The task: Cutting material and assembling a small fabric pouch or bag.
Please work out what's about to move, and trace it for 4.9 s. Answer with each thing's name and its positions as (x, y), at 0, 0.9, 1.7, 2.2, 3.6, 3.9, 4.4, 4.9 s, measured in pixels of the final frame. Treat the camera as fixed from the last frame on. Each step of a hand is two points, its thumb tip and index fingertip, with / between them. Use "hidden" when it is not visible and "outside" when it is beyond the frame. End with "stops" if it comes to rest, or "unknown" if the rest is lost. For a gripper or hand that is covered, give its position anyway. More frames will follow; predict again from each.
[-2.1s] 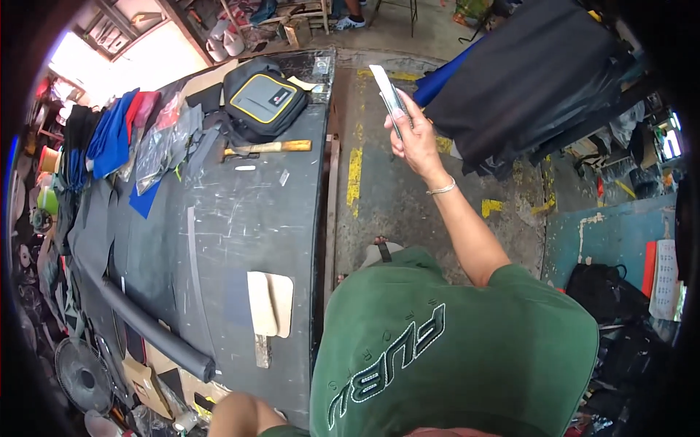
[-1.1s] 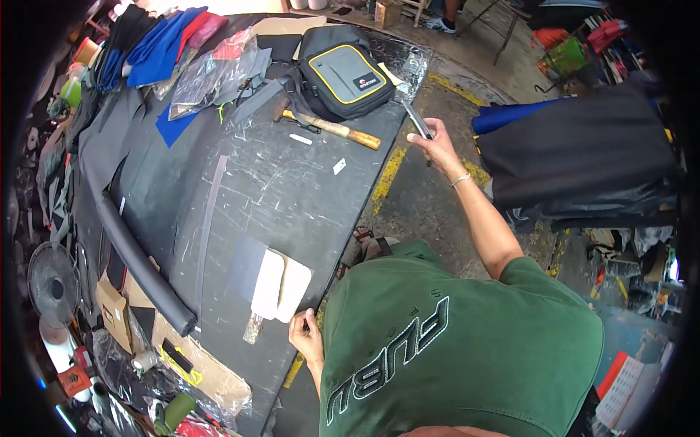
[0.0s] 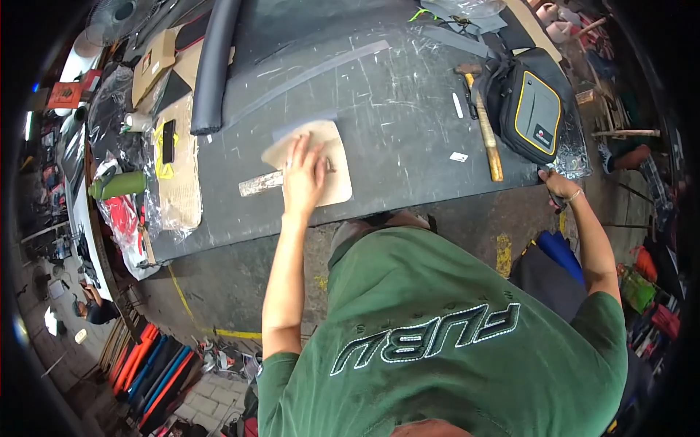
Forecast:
silver utility knife: (553, 194) (391, 144) (349, 105) (345, 107) hidden hidden hidden hidden
left hand: (321, 159)/(320, 145) (331, 139)/(333, 116) (329, 140)/(333, 113) (330, 140)/(333, 113) (327, 136)/(335, 114) stops
right hand: (543, 169)/(550, 174) (400, 161)/(392, 128) (365, 113)/(340, 104) (366, 112)/(338, 103) (366, 133)/(347, 111) (365, 136)/(348, 113) (363, 141)/(350, 116) (358, 144)/(349, 119)

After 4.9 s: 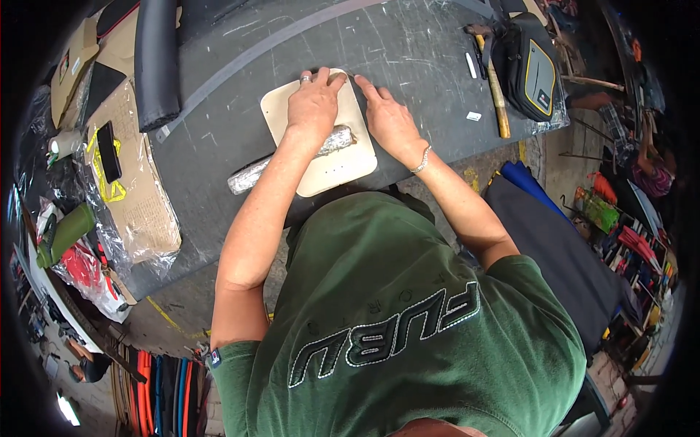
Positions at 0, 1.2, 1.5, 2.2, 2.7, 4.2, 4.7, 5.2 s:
silver utility knife: hidden (401, 172) (377, 177) (384, 174) (380, 173) (368, 184) (366, 184) (372, 193)
left hand: (331, 99)/(342, 75) (358, 167)/(366, 160) (352, 162)/(366, 157) (356, 165)/(373, 163) (355, 164)/(373, 163) (356, 164)/(373, 168) (357, 166)/(373, 168) (354, 168)/(369, 164)
right hand: (373, 107)/(361, 78) (398, 172)/(402, 167) (378, 185)/(383, 182) (383, 186)/(389, 184) (382, 191)/(385, 186) (361, 194)/(369, 196) (356, 194)/(368, 195) (370, 193)/(377, 194)

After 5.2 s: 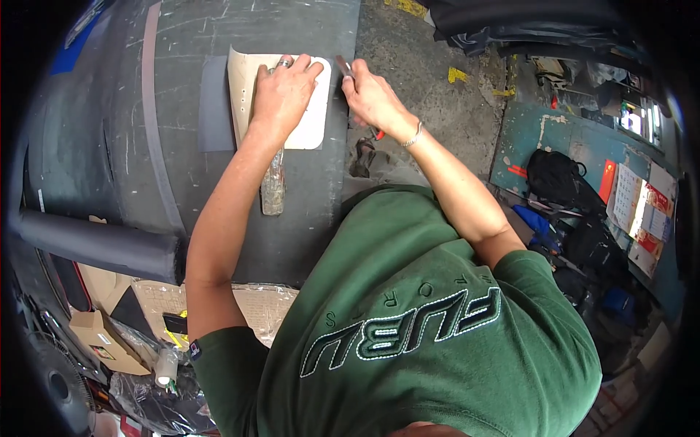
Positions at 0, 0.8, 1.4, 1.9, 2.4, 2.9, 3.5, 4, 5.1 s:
silver utility knife: (350, 79) (350, 83) (363, 55) (322, 41) (319, 43) (326, 38) (314, 139) (311, 139) (314, 130)
left hand: (315, 84)/(319, 69) (315, 80)/(312, 70) (316, 65)/(279, 49) (328, 56)/(265, 36) (311, 79)/(252, 63) (304, 90)/(248, 69) (295, 139)/(249, 92) (286, 136)/(246, 93) (293, 138)/(248, 94)
right hand: (349, 80)/(354, 75) (348, 83)/(353, 83) (362, 61)/(354, 47) (332, 37)/(319, 36) (329, 39)/(315, 38) (330, 39)/(316, 34) (328, 135)/(322, 125) (326, 132)/(319, 123) (328, 120)/(317, 116)

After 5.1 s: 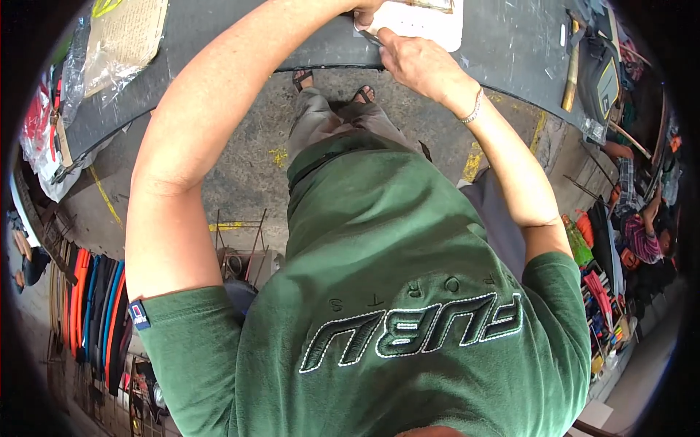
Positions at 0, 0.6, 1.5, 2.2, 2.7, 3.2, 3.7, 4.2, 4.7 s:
silver utility knife: (374, 38) (376, 37) (379, 39) (393, 45) (467, 25) outside outside stops
beige cardboard template: (416, 15) (416, 15) (416, 15) (416, 15) outside outside stops
left hand: (366, 15)/outside (368, 20)/outside (370, 20)/outside (367, 25)/outside outside outside stops
right hand: (388, 52)/(391, 42) (392, 47)/(391, 35) (400, 44)/(392, 33) (409, 52)/(403, 41) (468, 9)/(458, 11) outside outside stops

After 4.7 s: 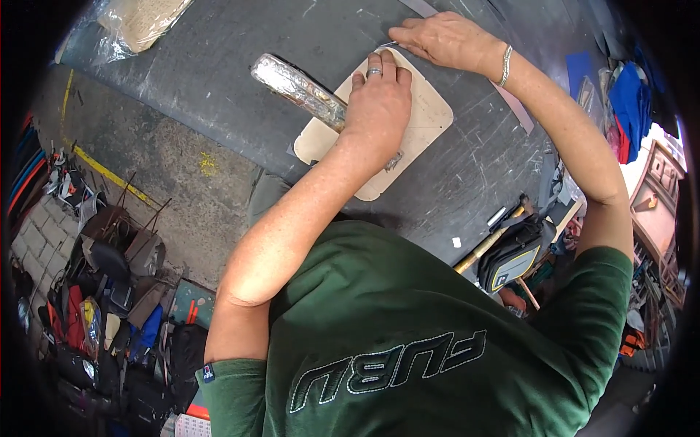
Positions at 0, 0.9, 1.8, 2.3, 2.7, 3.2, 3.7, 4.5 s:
silver utility knife: (394, 44) (392, 56) (389, 57) (395, 60) (415, 61) (455, 135) stops
left hand: (394, 101)/(399, 65) (391, 96)/(393, 55) (383, 96)/(388, 57) (383, 94)/(389, 57) (383, 55)/(383, 37) (379, 38)/(380, 32) (472, 106)/(469, 87) (455, 105)/(441, 88)
right hand: (411, 46)/(410, 37) (413, 58)/(413, 48) (419, 67)/(418, 58) (418, 70)/(421, 62) (434, 85)/(442, 77) (464, 193)/(487, 189) (314, 262)/(316, 259) (461, 188)/(475, 189)

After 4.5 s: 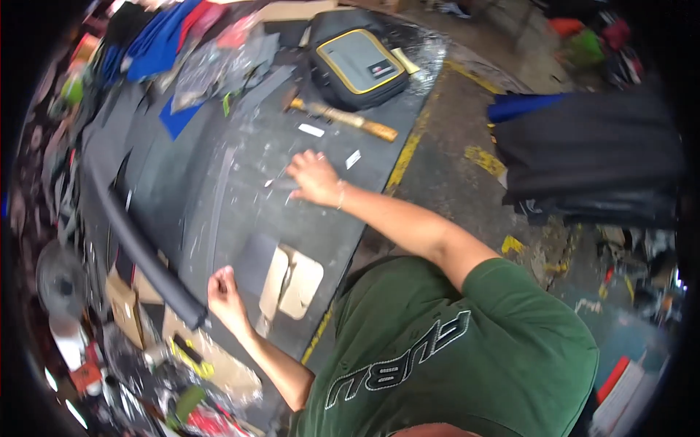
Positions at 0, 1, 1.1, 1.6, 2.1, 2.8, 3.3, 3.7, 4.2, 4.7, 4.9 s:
silver utility knife: (281, 176) (536, 197) (531, 209) (519, 202) (507, 194) (571, 163) hidden hidden (655, 93) (623, 69) (612, 83)
large dark gray fabric sheet: (585, 147) (585, 147) (585, 147) (585, 147) (634, 147) (642, 125) (639, 115) stops
left hand: (228, 271)/(228, 274) (549, 146)/(546, 143) (556, 128)/(552, 127) (610, 95)/(606, 90) (644, 95)/(638, 91) unknown
right hand: (298, 189)/(294, 175) (555, 199)/(556, 194) (547, 210)/(549, 207) (524, 204)/(518, 201) (536, 187)/(531, 184) (587, 146)/(588, 151) unknown

